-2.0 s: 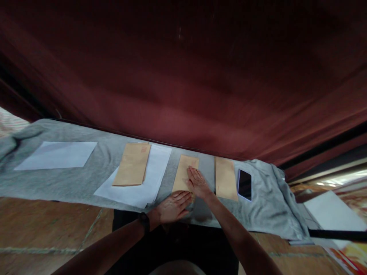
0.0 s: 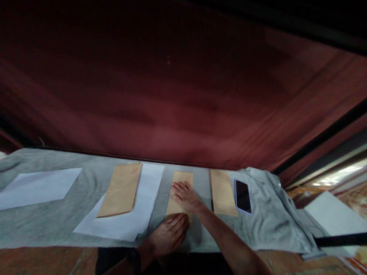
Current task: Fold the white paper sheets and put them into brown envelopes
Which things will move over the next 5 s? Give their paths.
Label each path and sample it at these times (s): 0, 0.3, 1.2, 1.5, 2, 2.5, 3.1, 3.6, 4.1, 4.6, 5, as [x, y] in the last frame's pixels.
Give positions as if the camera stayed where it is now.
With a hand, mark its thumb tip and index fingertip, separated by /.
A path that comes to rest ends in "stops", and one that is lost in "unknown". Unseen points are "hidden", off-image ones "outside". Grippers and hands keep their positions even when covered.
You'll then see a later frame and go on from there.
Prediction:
left hand: [182, 235]/[190, 224] [183, 236]/[189, 225] [182, 236]/[190, 224] [181, 235]/[189, 224] [180, 230]/[186, 227] [185, 199]/[185, 187] [189, 202]/[192, 191] [182, 227]/[187, 213] [173, 219]/[182, 213] [178, 228]/[184, 215] [177, 237]/[180, 215]
right hand: [174, 197]/[170, 188] [174, 205]/[168, 198] [186, 194]/[186, 183] [185, 205]/[183, 192] [184, 231]/[181, 214] [189, 234]/[184, 223] [193, 229]/[188, 221] [192, 226]/[187, 222] [194, 220]/[191, 216] [180, 235]/[178, 221] [190, 232]/[187, 219]

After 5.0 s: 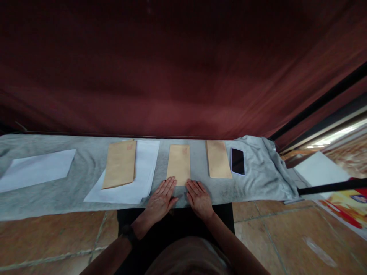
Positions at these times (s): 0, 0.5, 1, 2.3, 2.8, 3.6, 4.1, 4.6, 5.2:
left hand: [177, 198]/[177, 182] [187, 173]/[189, 162] [189, 165]/[190, 156] [171, 182]/[169, 171] [171, 182]/[170, 171] [171, 182]/[170, 171] [171, 182]/[170, 172] [172, 182]/[170, 171] [172, 181]/[168, 175]
right hand: [187, 194]/[184, 184] [188, 194]/[184, 183] [187, 193]/[184, 183] [173, 194]/[174, 182] [183, 187]/[185, 174] [176, 163]/[180, 154] [171, 173]/[174, 162] [183, 181]/[185, 169] [174, 190]/[178, 177]

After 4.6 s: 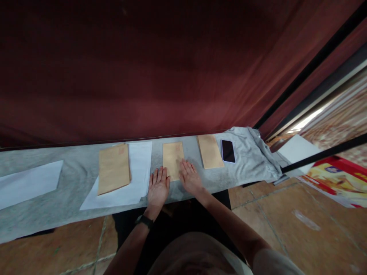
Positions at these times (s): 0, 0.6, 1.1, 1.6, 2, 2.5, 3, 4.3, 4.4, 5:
brown envelope: [174, 160] [174, 160] [171, 151] [175, 163] stops
left hand: [168, 178]/[166, 169] [168, 177]/[164, 173] [174, 170]/[163, 161] [175, 178]/[168, 166] [167, 176]/[167, 164] [180, 159]/[180, 150] [183, 164]/[184, 156] [186, 194]/[188, 183] stops
right hand: [179, 176]/[179, 165] [171, 186]/[174, 173] [178, 172]/[174, 169] [182, 177]/[181, 179] [185, 186]/[181, 176] [184, 186]/[180, 176] [186, 185]/[181, 177] [181, 180]/[175, 174] [179, 177]/[174, 170] [174, 158]/[174, 150]

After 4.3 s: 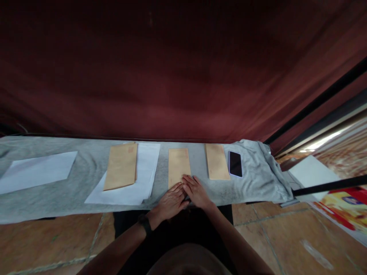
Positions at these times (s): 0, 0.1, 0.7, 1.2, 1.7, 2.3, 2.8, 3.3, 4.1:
left hand: [189, 203]/[191, 192] [189, 203]/[191, 192] [190, 203]/[193, 190] [189, 204]/[192, 192] [189, 203]/[191, 192] [187, 203]/[190, 193] [184, 198]/[188, 191] [189, 181]/[191, 170] [188, 176]/[189, 166]
right hand: [185, 187]/[180, 180] [183, 184]/[179, 175] [180, 164]/[181, 155] [169, 174]/[165, 168] [179, 166]/[178, 158] [183, 181]/[179, 172] [188, 199]/[184, 187] [190, 196]/[186, 188] [191, 195]/[186, 188]

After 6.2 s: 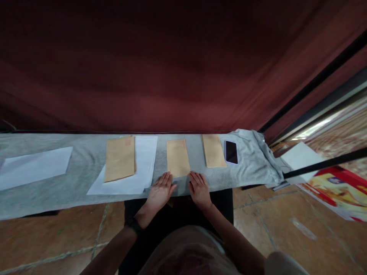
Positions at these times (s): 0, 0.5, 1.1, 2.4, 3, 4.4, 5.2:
brown envelope: [178, 157] [178, 157] [191, 152] [184, 161] [184, 161] [184, 161] [188, 159]
left hand: [173, 186]/[173, 177] [169, 177]/[176, 173] [180, 180]/[185, 174] [193, 166]/[193, 157] [190, 182]/[198, 174] [185, 192]/[189, 182] [182, 185]/[188, 182]
right hand: [190, 184]/[187, 175] [191, 179]/[189, 170] [194, 168]/[195, 174] [186, 182]/[183, 188] [187, 185]/[187, 192] [188, 177]/[185, 167] [194, 174]/[191, 179]

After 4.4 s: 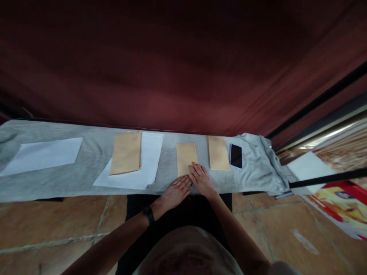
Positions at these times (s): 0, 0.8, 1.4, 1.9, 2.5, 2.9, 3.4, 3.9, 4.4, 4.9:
brown envelope: [188, 161] [192, 159] [220, 152] stops
white paper sheet: [132, 162] [132, 162] [132, 162] [132, 162] [134, 161] [141, 162] [165, 167] [184, 163] stops
left hand: [187, 192]/[191, 182] [185, 185]/[191, 182] [176, 186]/[180, 182] [157, 185]/[151, 173] [140, 187]/[142, 181] [158, 178]/[163, 171] [184, 186]/[190, 184] [176, 177]/[175, 167] [183, 176]/[184, 163] [175, 170]/[171, 158]
right hand: [191, 177]/[189, 166] [198, 175]/[194, 180] [221, 162]/[222, 168] [221, 166]/[218, 170] [216, 170]/[215, 172] [196, 170]/[194, 172] [187, 171]/[185, 171] unknown

